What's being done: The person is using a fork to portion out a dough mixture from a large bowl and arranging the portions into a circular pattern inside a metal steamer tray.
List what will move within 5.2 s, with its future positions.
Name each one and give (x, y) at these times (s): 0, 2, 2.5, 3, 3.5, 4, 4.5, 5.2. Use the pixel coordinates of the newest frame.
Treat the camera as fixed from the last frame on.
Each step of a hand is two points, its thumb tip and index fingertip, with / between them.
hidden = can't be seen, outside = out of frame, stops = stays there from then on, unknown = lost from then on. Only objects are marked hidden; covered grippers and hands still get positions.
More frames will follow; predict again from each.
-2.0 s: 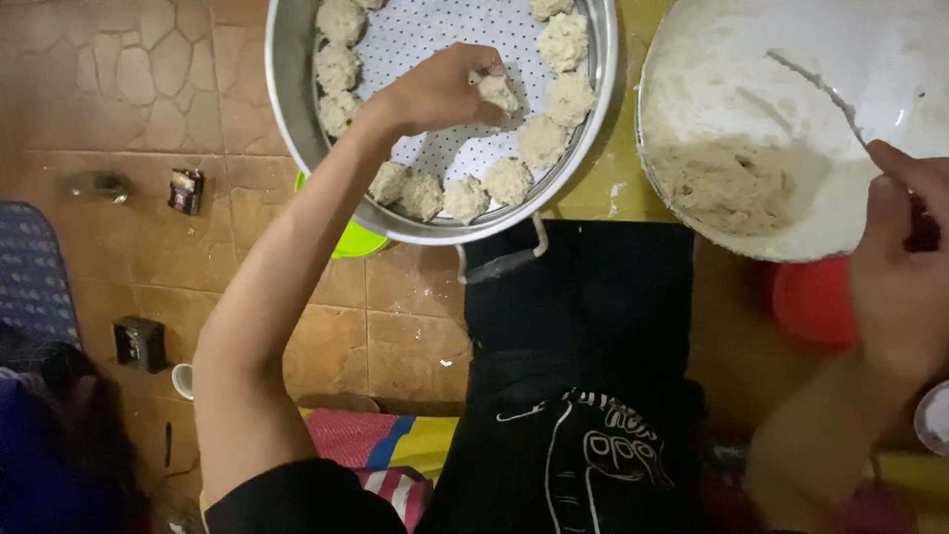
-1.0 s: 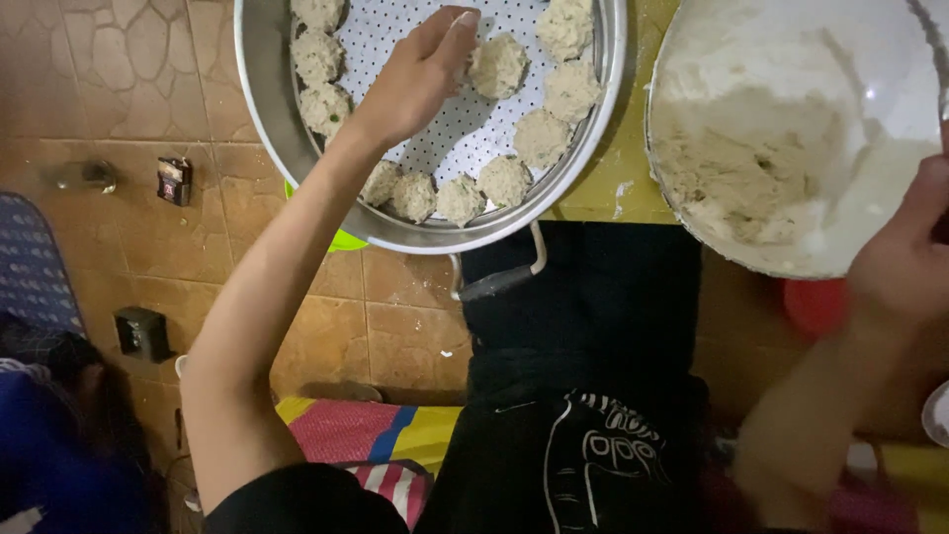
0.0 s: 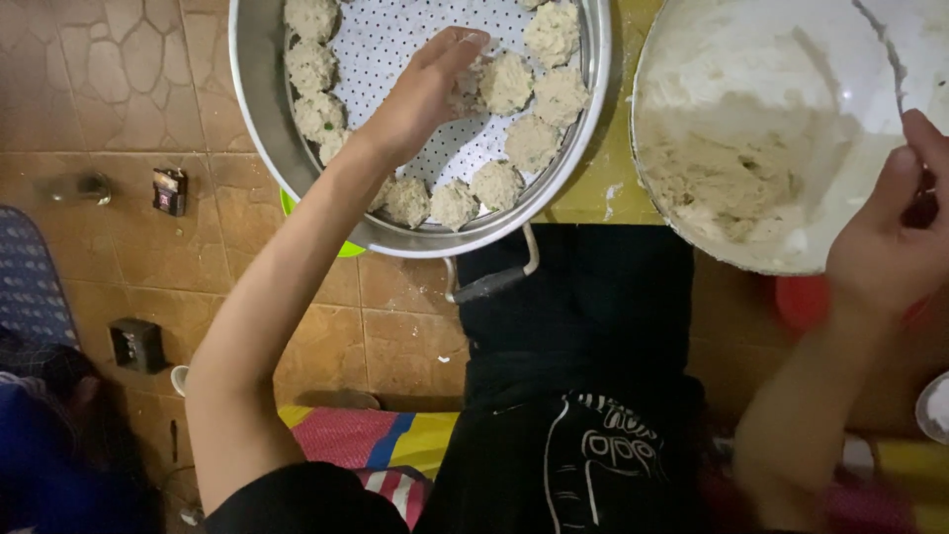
metal fork with dark handle: (899, 86) hidden hidden hidden (677, 217) (683, 253) (761, 215) (711, 249)
dough ball: (506, 83) (567, 87) stops
left hand: (470, 43)/(494, 40) (216, 227)/(152, 211) (272, 247)/(266, 232) (358, 322)/(373, 224) (492, 267)/(497, 156) (560, 231)/(546, 98) (547, 215)/(563, 97) (534, 209)/(541, 87)
right hand: (908, 154)/(921, 122) (892, 155)/(898, 134) unknown

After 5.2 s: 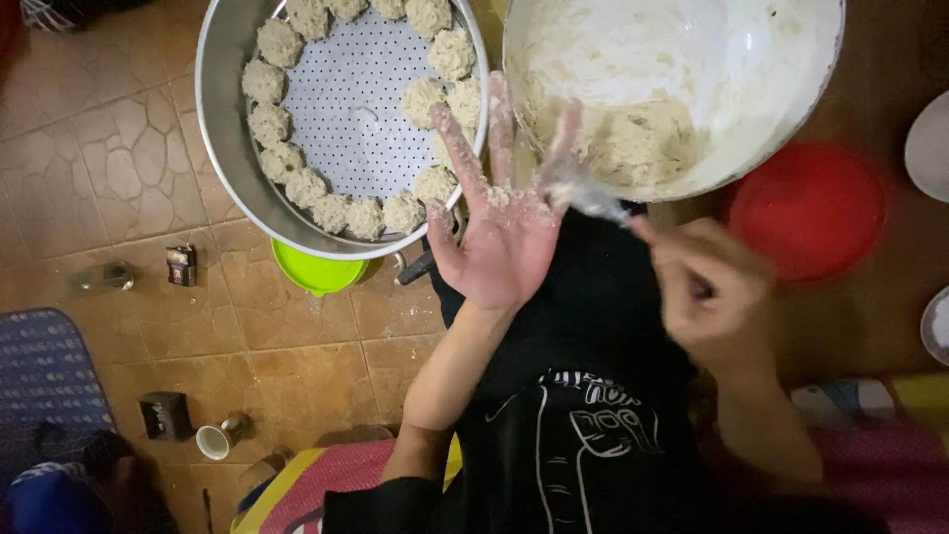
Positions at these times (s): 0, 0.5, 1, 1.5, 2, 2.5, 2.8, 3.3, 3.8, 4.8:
metal fork with dark handle: (620, 215) (652, 191) (612, 204) (597, 218) (566, 237) (555, 253) (559, 253) (560, 261) (562, 273) (544, 264)
left hand: (442, 209)/(440, 113) (464, 273)/(441, 193) (478, 278)/(413, 164) (419, 245)/(407, 133) (459, 266)/(413, 152) (496, 262)/(419, 178) (505, 300)/(425, 201) (566, 288)/(527, 183) (576, 257)/(570, 205) (519, 363)/(466, 296)
right hand: (664, 249)/(645, 215) (693, 238)/(675, 199) (658, 254)/(633, 213) (633, 258)/(616, 218) (601, 283)/(580, 248) (587, 298)/(566, 260) (595, 297)/(570, 265) (604, 295)/(571, 265) (611, 308)/(578, 275) (587, 313)/(560, 271)

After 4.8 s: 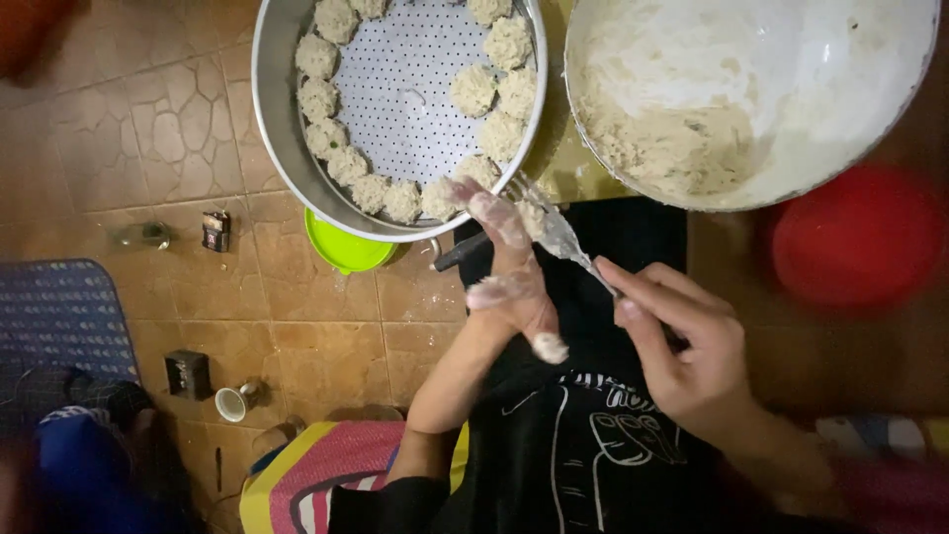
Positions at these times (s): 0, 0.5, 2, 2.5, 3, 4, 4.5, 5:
metal fork with dark handle: (581, 258) (581, 289) (685, 173) (768, 142) (836, 117) (729, 159) (726, 137) (753, 104)
square white tofu slice: hidden hidden hidden (324, 197) (324, 197) (305, 240) (294, 263) (306, 309)
left hand: (546, 357)/(503, 284) (584, 299)/(582, 220) (311, 292)/(240, 280) (343, 228)/(327, 220) (341, 222)/(327, 206) (291, 259)/(292, 252) (290, 285)/(279, 254) (284, 318)/(277, 295)
right hand: (621, 312)/(597, 266) (632, 337)/(602, 290) (720, 238)/(710, 192) unknown

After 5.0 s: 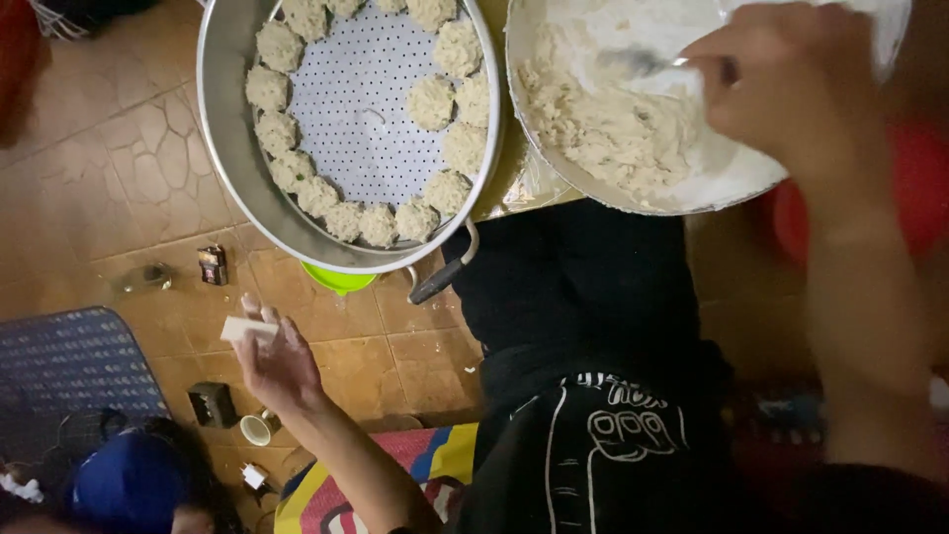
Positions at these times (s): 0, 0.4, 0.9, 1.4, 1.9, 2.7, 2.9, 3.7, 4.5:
metal fork with dark handle: (670, 64) (633, 95) (627, 97) (630, 96) (643, 67) (600, 200) (603, 206) (609, 201) (679, 101)
square white tofu slice: (249, 331) (351, 357) (479, 345) (530, 335) (544, 292) (516, 197) (492, 194) (472, 214) (514, 233)
left hand: (248, 337)/(240, 316) (364, 358)/(313, 314) (470, 366)/(457, 290) (502, 348)/(504, 259) (507, 292)/(507, 205) (474, 193)/(505, 120) (477, 196)/(478, 127) (474, 207)/(465, 150) (505, 223)/(521, 178)
right hand: (720, 51)/(691, 50) (688, 82)/(659, 81) (672, 92)/(647, 84) (667, 93)/(645, 85) (694, 68)/(665, 57) (657, 220)/(626, 204) (670, 213)/(624, 209) (703, 222)/(642, 203) (738, 83)/(728, 68)

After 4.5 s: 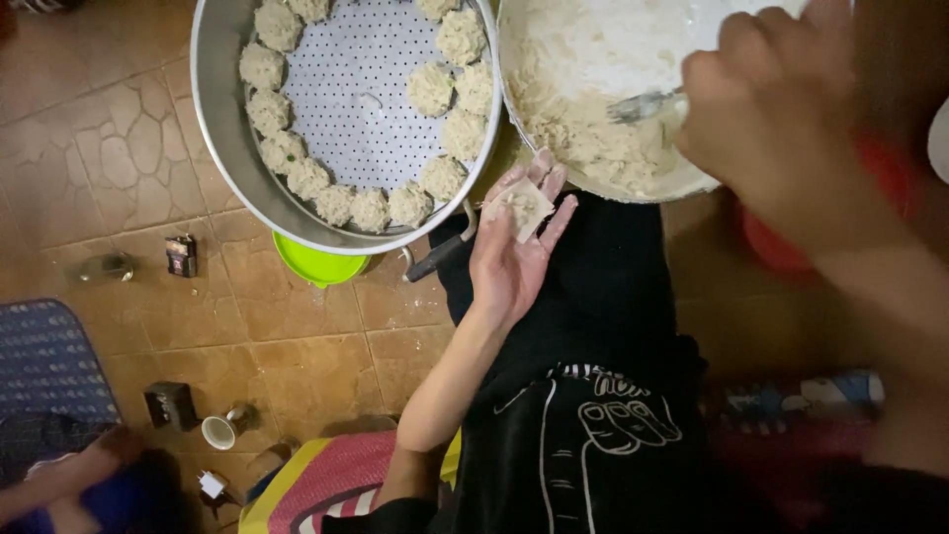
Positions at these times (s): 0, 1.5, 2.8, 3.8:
metal fork with dark handle: (667, 101) (660, 141) (611, 168) (628, 176)
square white tofu slice: (522, 209) (542, 169) (518, 118) (504, 141)
left hand: (505, 209)/(520, 168) (516, 170)/(522, 100) (504, 124)/(496, 47) (475, 143)/(479, 67)
right hand: (720, 87)/(712, 72) (711, 153)/(686, 138) (687, 180)/(640, 160) (716, 202)/(658, 171)

